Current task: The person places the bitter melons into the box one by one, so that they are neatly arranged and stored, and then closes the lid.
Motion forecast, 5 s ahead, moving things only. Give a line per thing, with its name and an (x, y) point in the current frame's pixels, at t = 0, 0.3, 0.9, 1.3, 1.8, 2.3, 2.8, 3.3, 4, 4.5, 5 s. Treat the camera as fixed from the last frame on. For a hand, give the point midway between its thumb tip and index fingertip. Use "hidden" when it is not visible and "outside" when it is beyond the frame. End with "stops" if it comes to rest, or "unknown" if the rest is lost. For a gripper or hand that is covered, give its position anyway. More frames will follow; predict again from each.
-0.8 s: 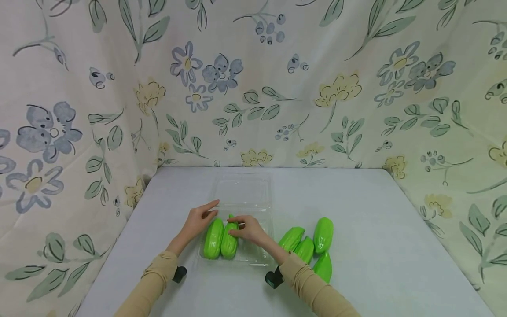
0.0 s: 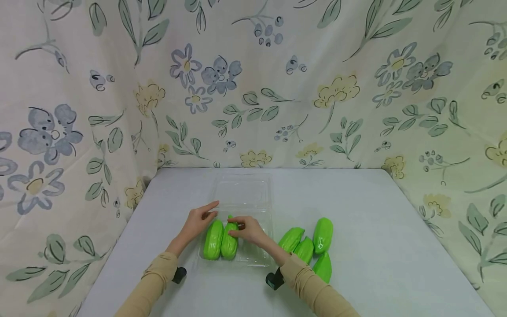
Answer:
right hand: (226, 228) (226, 228) (226, 228) (226, 228) (227, 226) (229, 222) (233, 220) (240, 216) (255, 214) (270, 210) (289, 210)

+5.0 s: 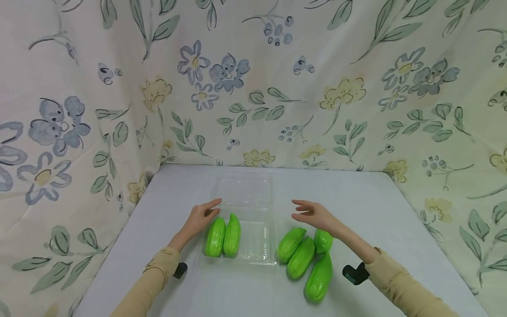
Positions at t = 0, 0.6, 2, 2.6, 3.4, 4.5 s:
right hand: (293, 209) (314, 207) (323, 221) (322, 225) stops

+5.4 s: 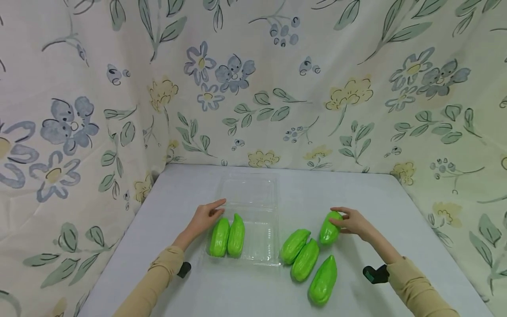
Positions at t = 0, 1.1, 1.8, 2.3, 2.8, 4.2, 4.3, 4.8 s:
green bitter melon: (330, 228) (320, 213) (303, 211) (294, 213) (287, 216) (268, 221) (267, 221) (265, 224)
right hand: (331, 217) (321, 201) (305, 199) (295, 201) (287, 203) (267, 209) (267, 209) (264, 212)

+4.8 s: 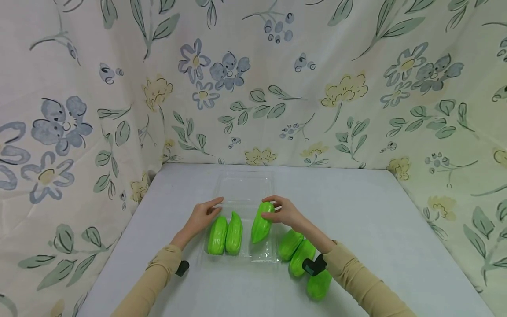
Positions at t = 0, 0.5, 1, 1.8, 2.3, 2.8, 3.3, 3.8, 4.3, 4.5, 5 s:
green bitter melon: (262, 222) (257, 227) (252, 230) (251, 233) stops
right hand: (261, 210) (254, 215) (250, 217) stops

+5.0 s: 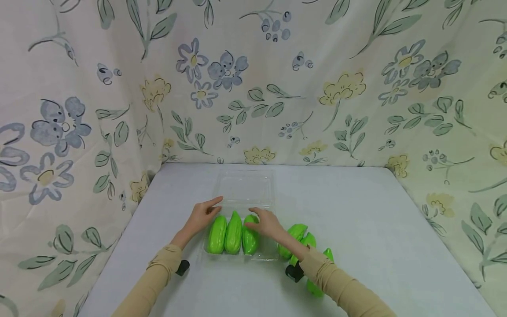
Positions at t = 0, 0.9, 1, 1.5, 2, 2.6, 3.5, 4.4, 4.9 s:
right hand: (247, 218) (254, 210) (256, 209) (263, 212) (282, 213) (308, 219) (323, 253) (320, 263) (320, 262)

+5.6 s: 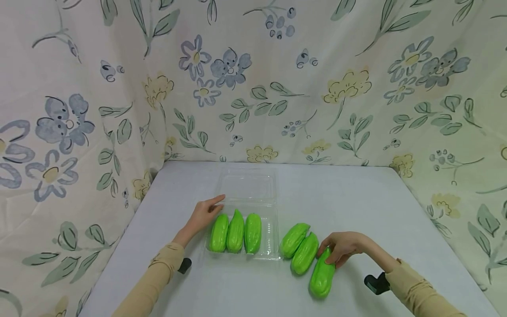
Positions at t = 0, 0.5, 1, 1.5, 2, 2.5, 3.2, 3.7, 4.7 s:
green bitter melon: (322, 274) (326, 272) (331, 255) (325, 234) (322, 225) (315, 220) (294, 217) (284, 217) (279, 220)
right hand: (323, 263) (326, 261) (331, 245) (329, 223) (328, 215) (321, 210) (299, 207) (289, 206) (283, 209)

